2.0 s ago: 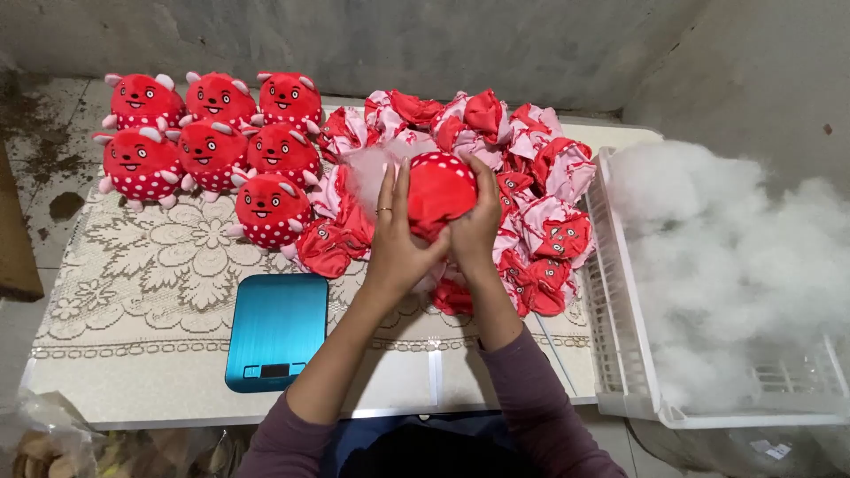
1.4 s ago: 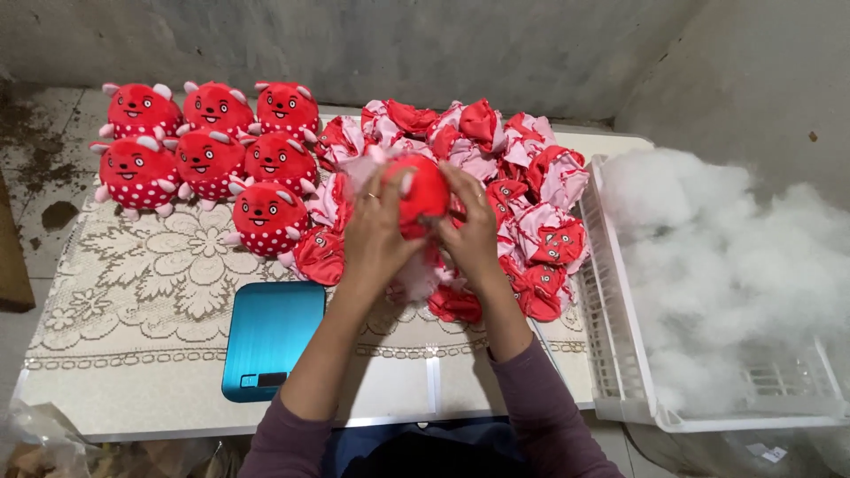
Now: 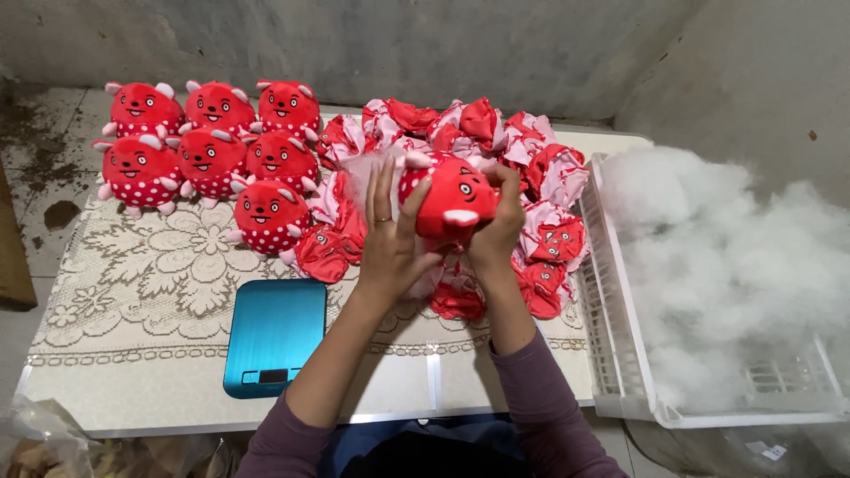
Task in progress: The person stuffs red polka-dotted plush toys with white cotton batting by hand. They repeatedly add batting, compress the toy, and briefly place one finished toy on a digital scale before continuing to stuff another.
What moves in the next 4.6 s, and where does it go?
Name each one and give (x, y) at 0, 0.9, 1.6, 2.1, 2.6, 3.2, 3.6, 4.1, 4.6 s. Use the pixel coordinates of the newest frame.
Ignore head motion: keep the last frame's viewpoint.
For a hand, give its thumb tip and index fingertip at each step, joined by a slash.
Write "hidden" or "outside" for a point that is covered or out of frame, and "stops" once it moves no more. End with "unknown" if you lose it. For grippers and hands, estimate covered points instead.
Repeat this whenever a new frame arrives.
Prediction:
red polka-dotted plush toy: (446, 197) (432, 196) (435, 209) (436, 219) (428, 224) (421, 225) (418, 221) (404, 222) (393, 236)
wad of white cotton batting: (368, 177) (368, 177) (368, 177) (368, 177) (368, 177) (368, 177) (368, 177) (368, 177) (401, 191)
left hand: (442, 249)/(429, 179) (437, 240)/(416, 174) (431, 245)/(441, 186) (415, 222)/(444, 195) (416, 221)/(436, 192) (411, 239)/(421, 190) (421, 236)/(425, 191) (395, 233)/(405, 191) (405, 272)/(412, 201)
right hand: (457, 191)/(483, 173) (439, 207)/(464, 164) (454, 219)/(462, 169) (435, 206)/(455, 188) (413, 248)/(427, 175) (412, 227)/(418, 182) (415, 215)/(421, 186) (440, 225)/(427, 181) (428, 246)/(424, 226)

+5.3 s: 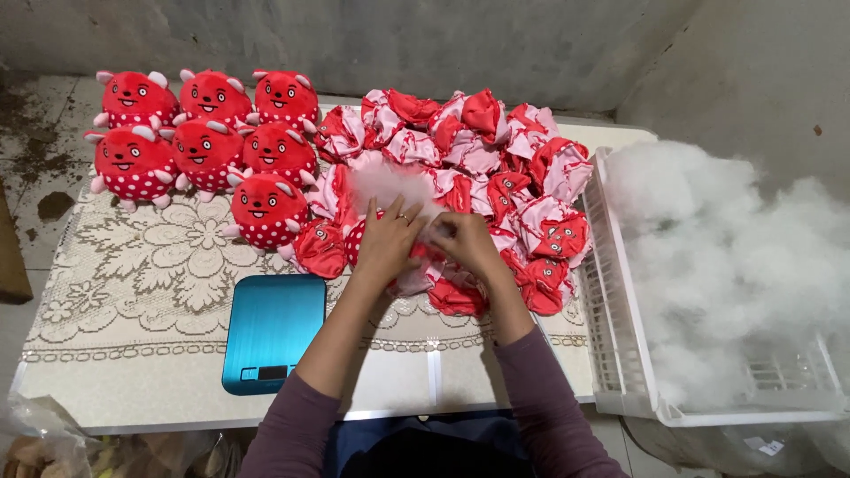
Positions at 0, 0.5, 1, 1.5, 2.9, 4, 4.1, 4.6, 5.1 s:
red polka-dotted plush toy: (385, 239) (387, 240) (374, 248) (392, 245) (431, 212) (422, 207) (424, 201) (410, 191) (420, 200)
wad of white cotton batting: (396, 190) (398, 191) (389, 201) (368, 188) stops
tuft of white cotton batting: hidden hidden hidden (479, 177) (439, 239) (429, 233) (432, 237) (414, 221) hidden
left hand: (418, 263)/(426, 221) (415, 260)/(424, 214) (378, 271)/(395, 233) (389, 239)/(405, 204) (415, 226)/(427, 198) (418, 215)/(421, 191) (425, 218)/(429, 191) (391, 199)/(386, 172) (421, 219)/(423, 191)
right hand: (426, 245)/(427, 235) (454, 221)/(451, 189) (430, 233)/(426, 217) (488, 198)/(495, 174) (426, 205)/(441, 172) (432, 195)/(429, 177) (432, 189)/(437, 172) (403, 240)/(406, 232) (425, 194)/(427, 163)

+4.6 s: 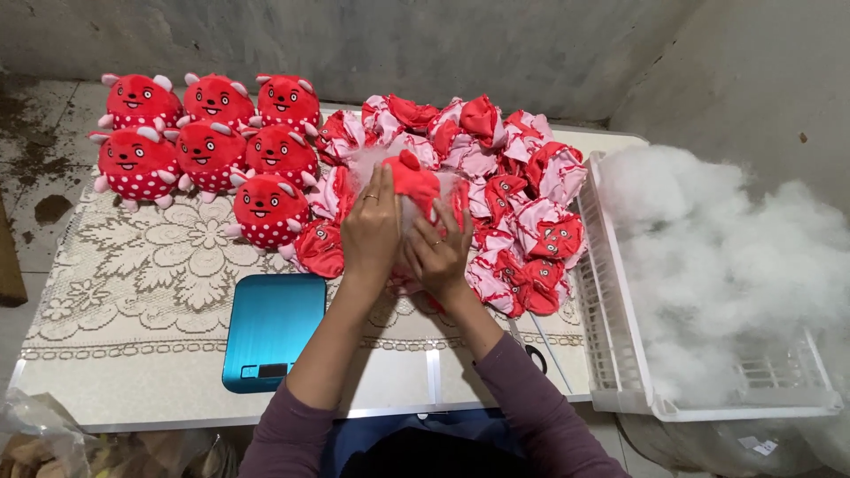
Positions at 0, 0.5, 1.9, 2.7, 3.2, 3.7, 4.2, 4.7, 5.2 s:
left hand: (393, 197)/(387, 171) (421, 217)/(424, 189) (421, 214)/(418, 171) (420, 202)/(388, 158) (433, 214)/(389, 176) (391, 194)/(408, 166) (423, 199)/(407, 173) (392, 199)/(394, 161) (420, 217)/(432, 176)
right hand: (404, 237)/(406, 230) (426, 193)/(427, 162) (430, 201)/(440, 160) (432, 186)/(440, 152) (425, 209)/(450, 165) (410, 204)/(435, 172) (430, 211)/(434, 169) (414, 219)/(442, 168) (436, 206)/(434, 158)

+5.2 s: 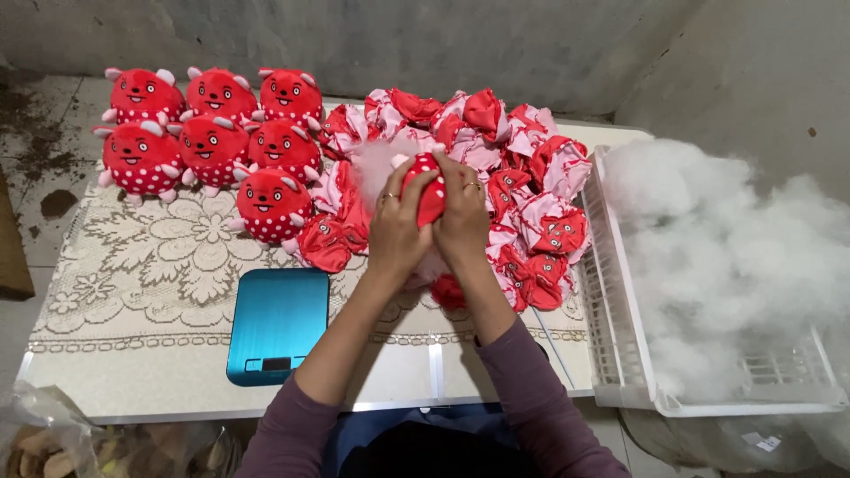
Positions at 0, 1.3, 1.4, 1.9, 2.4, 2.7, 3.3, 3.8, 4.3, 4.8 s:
red polka-dotted plush toy: (424, 190) (438, 190) (442, 188) (429, 182) (430, 190) (442, 187) (413, 198) (413, 199) (401, 233) (408, 239)
wad of white cotton batting: (376, 166) (376, 166) (376, 166) (376, 166) (376, 166) (376, 166) (376, 166) (376, 166) (376, 166) (415, 171)
left hand: (422, 214)/(435, 173) (429, 217)/(433, 184) (439, 221)/(405, 175) (415, 193)/(404, 170) (434, 203)/(434, 177) (447, 214)/(409, 171) (392, 196)/(408, 171) (401, 203)/(392, 167) (393, 228)/(401, 187) (401, 239)/(424, 208)
right hand: (439, 203)/(436, 155) (445, 198)/(455, 167) (451, 196)/(469, 171) (427, 210)/(466, 170) (435, 193)/(452, 158) (456, 194)/(472, 164) (414, 212)/(410, 165) (412, 219)/(414, 164) (418, 235)/(413, 207) (437, 217)/(425, 213)

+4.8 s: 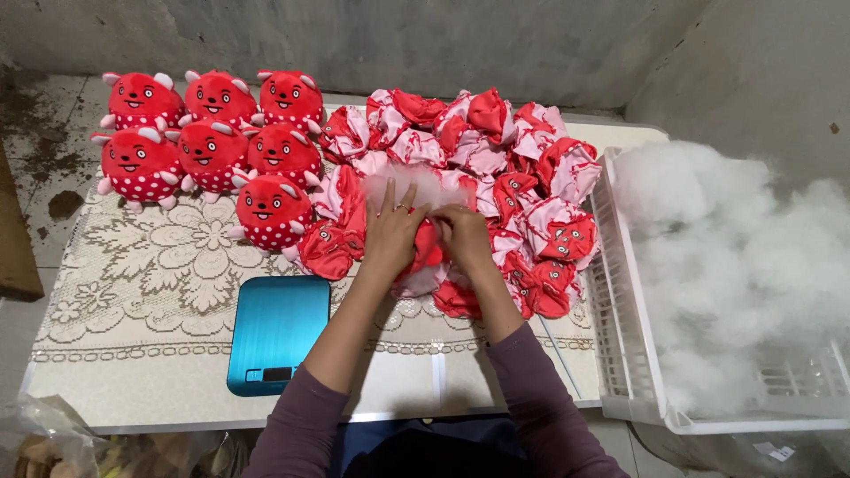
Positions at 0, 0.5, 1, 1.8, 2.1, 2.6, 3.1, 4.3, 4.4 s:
red polka-dotted plush toy: (410, 243) (407, 239) (396, 223) (429, 210) (413, 205) (432, 197) (424, 198) (434, 197) (443, 207)
wad of white cotton batting: (409, 190) (408, 187) (378, 189) stops
tuft of white cotton batting: hidden (477, 187) (388, 231) hidden hidden hidden hidden hidden hidden
left hand: (403, 243)/(426, 211) (404, 241)/(420, 194) (371, 226)/(375, 185) (426, 231)/(426, 188) (387, 208)/(376, 168) (425, 224)/(427, 191) (408, 210)/(409, 178) (436, 222)/(431, 210) (451, 234)/(452, 228)
right hand: (440, 220)/(428, 215) (472, 191)/(482, 173) (387, 249)/(379, 232) (429, 202)/(432, 183) (415, 215)/(422, 174) (430, 194)/(445, 164) (430, 203)/(419, 186) (443, 220)/(449, 160) (460, 228)/(445, 148)

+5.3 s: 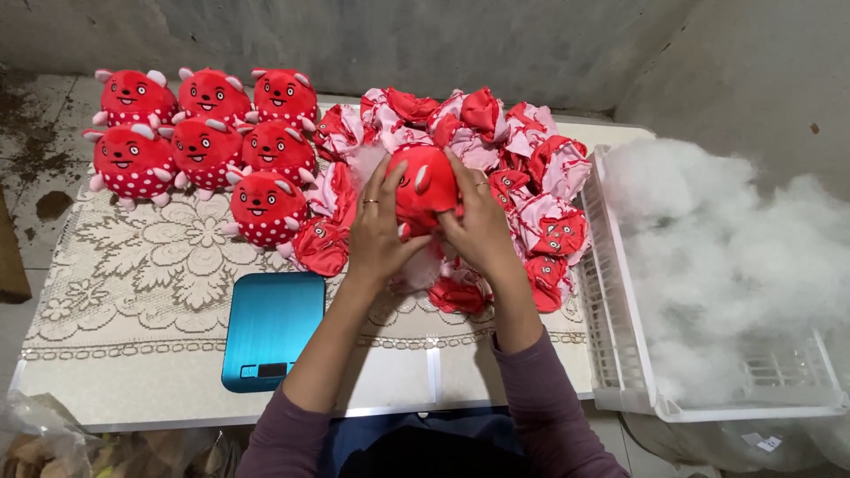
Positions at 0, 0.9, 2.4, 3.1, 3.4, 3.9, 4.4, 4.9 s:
red polka-dotted plush toy: (424, 189) (419, 200) (397, 204) (391, 230) (383, 234) (385, 232) (382, 232) (377, 232)
wad of white cotton batting: (372, 169) (372, 169) (372, 169) (372, 169) (390, 173) (390, 173) (386, 181) (379, 180)
left hand: (428, 235)/(403, 162) (413, 223)/(419, 184) (399, 226)/(387, 192) (412, 262)/(391, 203) (419, 258)/(406, 190) (423, 242)/(426, 206) (421, 244)/(421, 198) (414, 230)/(413, 216)
right hand: (443, 212)/(447, 152) (437, 230)/(425, 179) (438, 202)/(427, 190) (421, 242)/(421, 233) (433, 227)/(411, 184) (426, 222)/(419, 219) (426, 228)/(422, 208) (440, 218)/(433, 198)

